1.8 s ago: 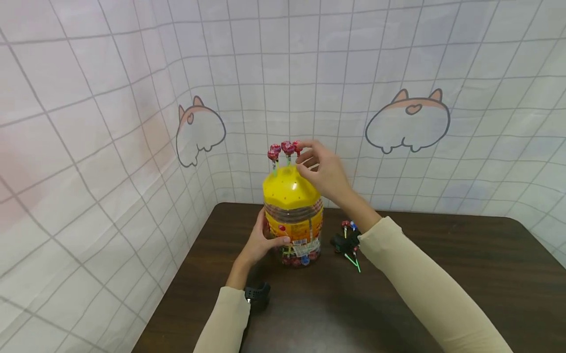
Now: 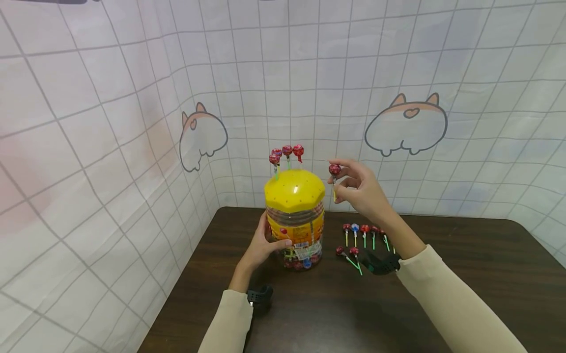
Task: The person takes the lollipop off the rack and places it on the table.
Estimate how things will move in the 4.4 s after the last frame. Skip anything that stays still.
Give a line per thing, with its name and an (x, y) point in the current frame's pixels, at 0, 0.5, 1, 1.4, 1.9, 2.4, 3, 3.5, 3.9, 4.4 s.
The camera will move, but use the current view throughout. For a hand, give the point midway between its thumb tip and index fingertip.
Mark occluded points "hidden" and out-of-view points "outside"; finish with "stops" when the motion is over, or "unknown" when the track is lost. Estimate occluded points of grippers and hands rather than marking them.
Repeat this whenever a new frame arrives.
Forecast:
dark red lollipop with yellow stick: (334, 173) (349, 191) (357, 208) (363, 225) (367, 243) (366, 247) (366, 249) stops
right hand: (328, 174) (344, 192) (351, 208) (357, 225) (361, 241) (360, 248) (360, 249) (361, 250) (361, 252) (364, 234)

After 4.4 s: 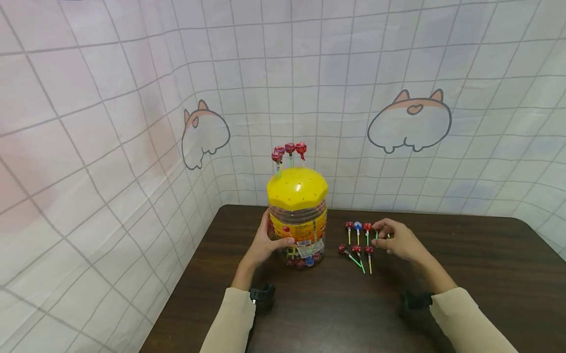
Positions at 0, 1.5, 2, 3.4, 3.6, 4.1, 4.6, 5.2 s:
bright red lollipop with white stick: (302, 151) (303, 145) (319, 147) (368, 213) (372, 220) (381, 234) (382, 244) (382, 247)
right hand: (367, 232) (302, 148) (317, 151) (362, 213) (366, 221) (374, 234) (375, 241) (375, 246)

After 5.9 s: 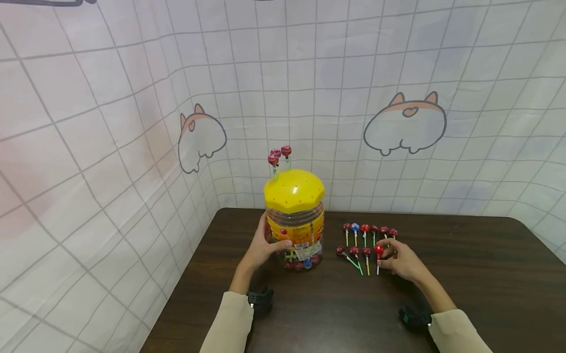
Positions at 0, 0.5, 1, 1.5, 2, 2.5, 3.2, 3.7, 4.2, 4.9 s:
pink-red lollipop with green stick: (273, 161) (273, 161) (273, 161) (273, 161) (273, 161) (273, 161) (273, 162) (279, 155) (306, 164) (328, 179)
right hand: (372, 251) (372, 252) (372, 251) (372, 230) (327, 189) (280, 168) (275, 164) (281, 158) (302, 167) (323, 181)

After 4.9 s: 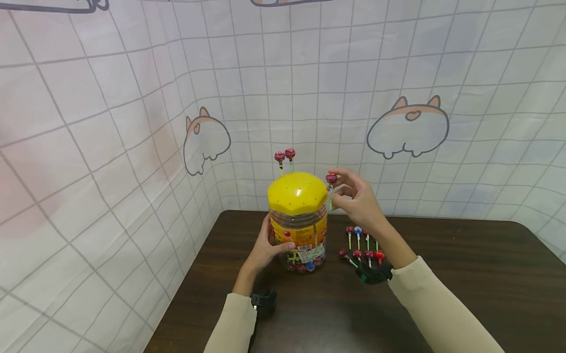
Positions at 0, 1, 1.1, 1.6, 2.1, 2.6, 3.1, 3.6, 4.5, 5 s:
pink-red lollipop with green stick: (332, 181) (373, 217) (376, 221) (387, 234) (392, 243) (392, 252) (393, 253) stops
right hand: (326, 183) (366, 218) (369, 221) (379, 233) (385, 241) (384, 251) (384, 253) (385, 255) (386, 254) (381, 232)

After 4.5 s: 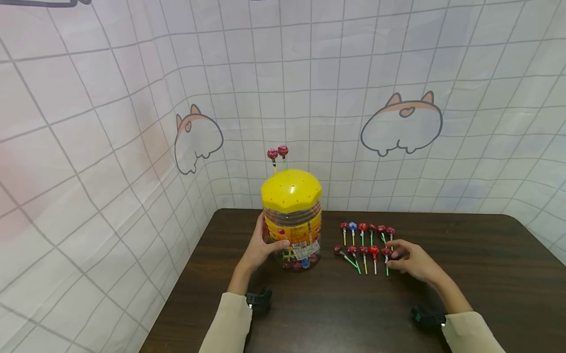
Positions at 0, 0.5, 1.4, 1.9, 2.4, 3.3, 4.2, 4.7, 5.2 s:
dark red lollipop with green stick: (283, 152) (283, 152) (283, 152) (284, 149) (293, 141) (336, 163) (361, 192) (371, 208) (390, 228)
right hand: (380, 250) (375, 229) (287, 157) (283, 152) (291, 144) (330, 166) (354, 194) (364, 208) (381, 227)

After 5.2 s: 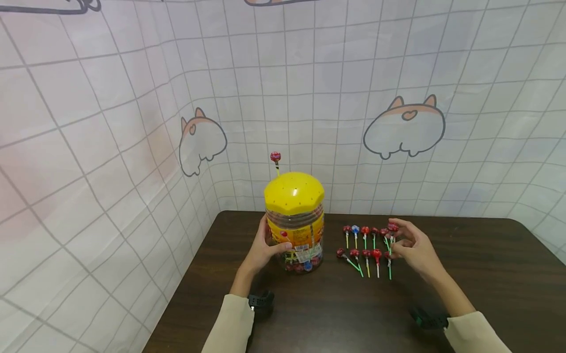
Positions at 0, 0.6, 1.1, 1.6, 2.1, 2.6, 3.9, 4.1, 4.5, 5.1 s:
dark red lollipop with green stick: (393, 230) (402, 245) (402, 253) (401, 254) (402, 256) (400, 259) (399, 258) hidden hidden hidden
right hand: (384, 230) (394, 244) (394, 251) (393, 253) (393, 256) (393, 258) (354, 203) (325, 185) (288, 166) (274, 162)

